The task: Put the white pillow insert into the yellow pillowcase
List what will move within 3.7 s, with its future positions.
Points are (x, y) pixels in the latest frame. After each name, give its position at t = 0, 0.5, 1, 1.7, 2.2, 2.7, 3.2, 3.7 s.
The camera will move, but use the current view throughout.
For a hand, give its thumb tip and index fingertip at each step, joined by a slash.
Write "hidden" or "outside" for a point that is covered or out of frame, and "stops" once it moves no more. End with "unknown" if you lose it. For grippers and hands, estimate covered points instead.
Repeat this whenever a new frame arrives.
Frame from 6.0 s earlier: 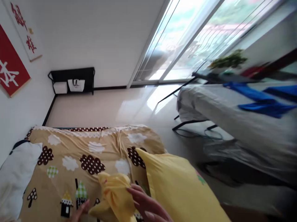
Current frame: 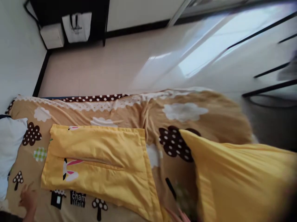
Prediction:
yellow pillowcase with rabbit print: (100, 165) (103, 163) (102, 163) (101, 157) (102, 161) (102, 159) (99, 161) (99, 161)
left hand: (34, 185)/(37, 180) (58, 174)/(57, 165) (83, 142)/(85, 134) (66, 132)/(65, 126) (67, 133)/(65, 127) (69, 138)/(67, 130) (57, 182)/(56, 172) (91, 159)/(92, 153)

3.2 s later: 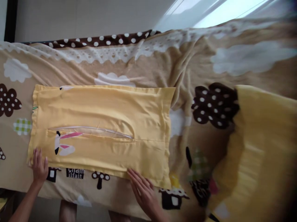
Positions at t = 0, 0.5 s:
left hand: (48, 156)/(46, 147) (91, 129)/(93, 122)
right hand: (131, 179)/(124, 168) (89, 151)/(87, 150)

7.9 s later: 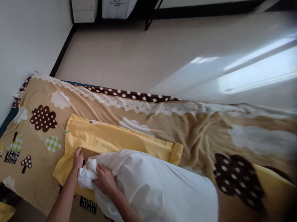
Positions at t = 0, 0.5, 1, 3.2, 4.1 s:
yellow pillowcase with rabbit print: (111, 142) (105, 140) (107, 139) (108, 139) (127, 152)
white pillow insert: (155, 188) (156, 189) (148, 192) (148, 197) (154, 218)
left hand: (82, 153)/(83, 148) (85, 164)/(81, 156) (83, 160)/(80, 154) (87, 167)/(83, 157) (118, 160)/(120, 164)
right hand: (97, 178)/(94, 172) (90, 159)/(89, 153) (102, 171)/(99, 158) (115, 178)/(109, 168) (107, 172)/(101, 167)

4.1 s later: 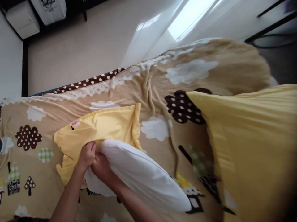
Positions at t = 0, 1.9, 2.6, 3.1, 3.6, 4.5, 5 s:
yellow pillowcase with rabbit print: (97, 133) (83, 133) (94, 128) (100, 125) (100, 136) (90, 136) (92, 144)
white pillow insert: (135, 173) (123, 155) (116, 176) (110, 173) (121, 181) (112, 174) (119, 187)
left hand: (92, 143)/(97, 145) (76, 160)/(68, 153) (98, 137)/(100, 132) (96, 132)/(98, 134) (110, 144)/(111, 147) (66, 167)/(67, 167) unknown
right hand: (92, 157)/(88, 155) (90, 186)/(81, 182) (129, 179)/(127, 174) (125, 171)/(118, 168) (109, 141)/(105, 143) (134, 170)/(129, 165) (114, 147)/(114, 144)

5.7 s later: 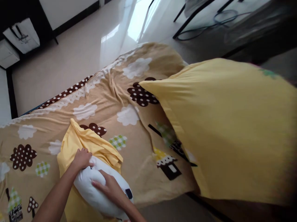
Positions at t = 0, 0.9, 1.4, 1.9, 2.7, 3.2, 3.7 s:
yellow pillowcase with rabbit print: (86, 151) (90, 159) (97, 159) (96, 168) (97, 170) (97, 172) (86, 182)
white pillow insert: (101, 188) (99, 199) (105, 187) (99, 188) (103, 171) (100, 179) (86, 190)
left hand: (92, 162)/(91, 157) (85, 152)/(86, 152) (85, 154)/(91, 149) (54, 176)/(58, 164) (74, 163)/(71, 159) (60, 190)/(60, 193) (61, 205)/(59, 202)
right hand: (93, 181)/(92, 175) (94, 183)/(86, 180) (110, 159)/(107, 159) (103, 172)/(99, 167) (120, 156)/(119, 151) (145, 187)/(133, 175) (121, 187)/(111, 180)

